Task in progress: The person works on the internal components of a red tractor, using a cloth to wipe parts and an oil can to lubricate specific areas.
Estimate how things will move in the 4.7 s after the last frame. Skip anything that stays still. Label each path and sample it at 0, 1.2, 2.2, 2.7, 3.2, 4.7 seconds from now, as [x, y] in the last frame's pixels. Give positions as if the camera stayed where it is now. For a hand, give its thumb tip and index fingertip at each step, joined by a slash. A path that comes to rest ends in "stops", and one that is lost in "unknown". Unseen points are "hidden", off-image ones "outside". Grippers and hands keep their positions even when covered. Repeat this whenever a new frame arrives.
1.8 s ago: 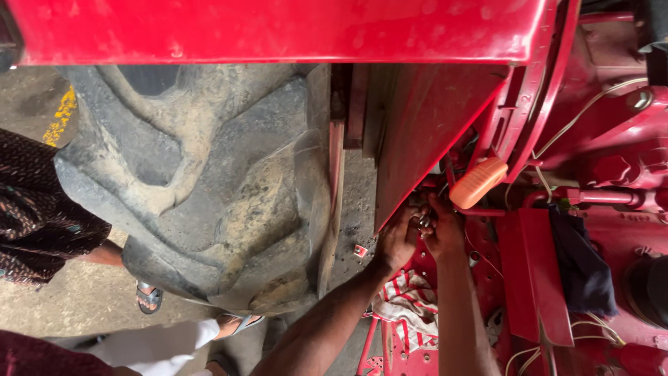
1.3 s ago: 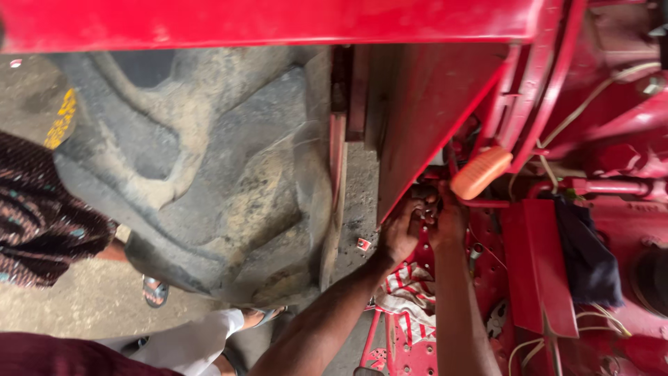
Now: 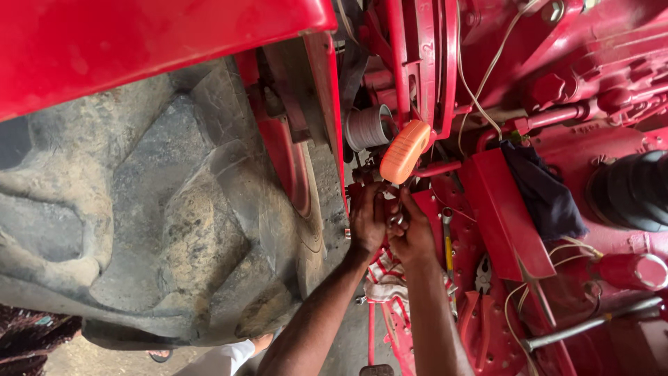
small silver wrench: [398, 216] [408, 207] [393, 206] [399, 216] [399, 206] [392, 218]

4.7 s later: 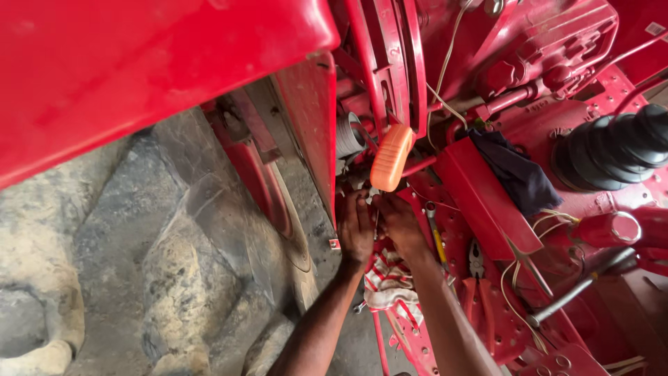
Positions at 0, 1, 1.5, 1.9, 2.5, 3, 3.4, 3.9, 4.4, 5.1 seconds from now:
small silver wrench: [378, 218] [389, 202] [380, 213] [380, 202] [384, 203] [386, 211] [385, 214] [379, 209] [383, 205] [388, 199]
right hand: [378, 196]/[374, 200] [392, 178]/[386, 186] [379, 191]/[373, 184] [386, 178]/[378, 180] [385, 181]/[379, 183] [388, 184]/[380, 189] [381, 188]/[375, 194] [381, 187]/[377, 193] [388, 183]/[381, 185] [391, 175]/[385, 183]

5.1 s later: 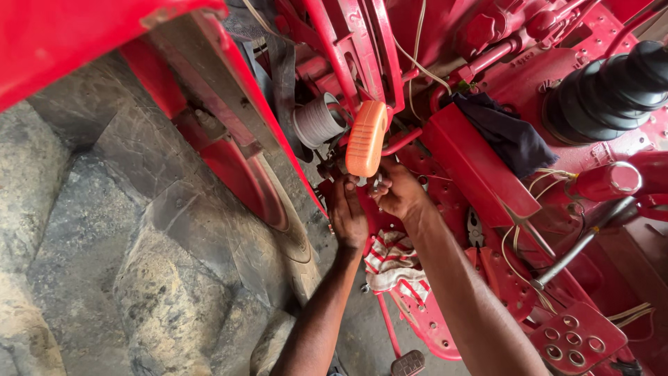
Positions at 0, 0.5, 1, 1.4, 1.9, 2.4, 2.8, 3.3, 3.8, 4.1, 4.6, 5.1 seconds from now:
small silver wrench: [378, 182] [370, 195] [375, 194] [368, 187] [371, 188] [373, 195] [375, 186] [370, 197] [368, 189] [368, 191] [375, 195] [374, 192]
right hand: [378, 156]/[373, 166] [373, 166]/[369, 171] [375, 160]/[370, 172] [367, 165]/[364, 173] [374, 156]/[369, 168] [367, 170]/[367, 179] [377, 155]/[373, 164] [367, 175]/[361, 182] [373, 155]/[366, 165] [367, 170]/[362, 173] [374, 165]/[369, 178] [378, 157]/[375, 169]

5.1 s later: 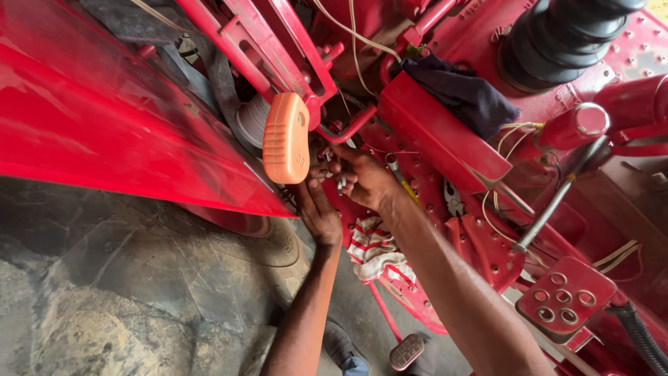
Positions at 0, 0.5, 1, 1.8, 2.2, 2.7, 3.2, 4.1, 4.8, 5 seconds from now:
small silver wrench: [341, 181] [335, 182] [336, 164] [342, 173] [339, 180] [339, 177] [340, 175] [336, 180] [341, 173] [341, 183]
left hand: [313, 179]/[316, 167] [314, 181]/[308, 169] [311, 157]/[312, 145] [322, 136]/[329, 137] [324, 135]/[327, 133] [316, 138]/[321, 141] [318, 139]/[323, 141] [322, 137]/[320, 130] [322, 139]/[320, 136] [323, 143]/[320, 135]
right hand: [338, 144]/[337, 157] [333, 143]/[324, 155] [330, 176]/[333, 179] [337, 150]/[334, 157] [333, 176]/[334, 183] [332, 167]/[334, 176] [335, 149]/[332, 164] [330, 162]/[333, 175] [334, 164]/[336, 177] [333, 173]/[336, 185]

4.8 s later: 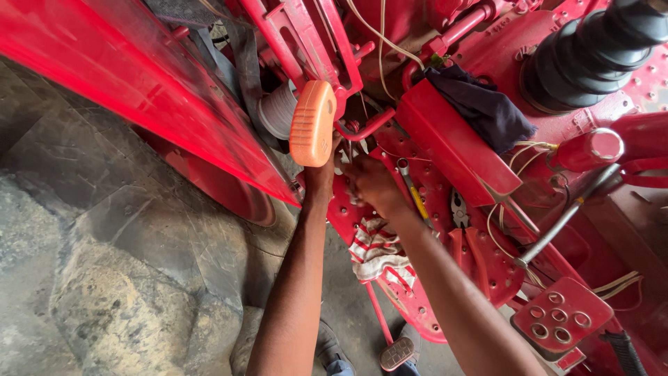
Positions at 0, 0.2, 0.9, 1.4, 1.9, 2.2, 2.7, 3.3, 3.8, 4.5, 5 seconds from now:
left hand: [336, 137]/[334, 134] [336, 140]/[335, 133] [334, 143]/[329, 139] [332, 143]/[331, 140] [330, 144]/[332, 147] [335, 145]/[331, 140] [330, 147]/[333, 150] [333, 149]/[333, 149] [335, 147]/[329, 141] [332, 146]/[329, 141] [334, 148]/[331, 146]
right hand: [346, 161]/[346, 173] [344, 170]/[345, 182] [346, 165]/[346, 179] [353, 158]/[343, 169] [345, 141]/[340, 154] [343, 164]/[347, 178] [344, 145]/[339, 155] [345, 148]/[341, 163] [343, 168]/[345, 182] stops

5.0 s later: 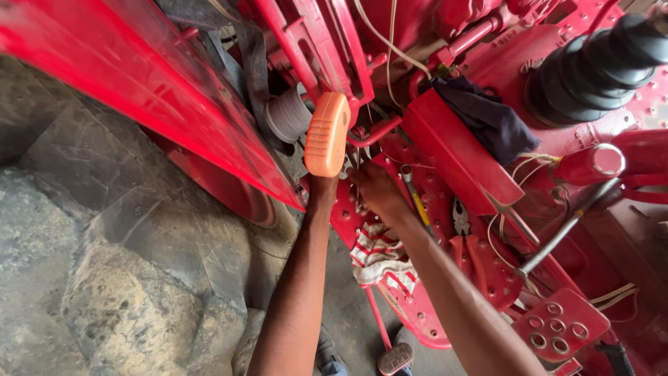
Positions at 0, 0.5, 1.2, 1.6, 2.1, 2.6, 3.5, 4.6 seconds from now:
left hand: [338, 153]/[335, 151] [337, 156]/[334, 151] [335, 151]/[337, 154] [338, 152]/[336, 150] [339, 151]/[339, 148] [339, 151]/[340, 150] [333, 152]/[338, 152] [343, 144]/[344, 134]
right hand: [350, 172]/[351, 185] [350, 166]/[348, 180] [348, 151]/[342, 162] [351, 168]/[350, 176] [357, 148]/[352, 162] [357, 150]/[353, 163] [354, 155]/[350, 168] [352, 167]/[351, 180]

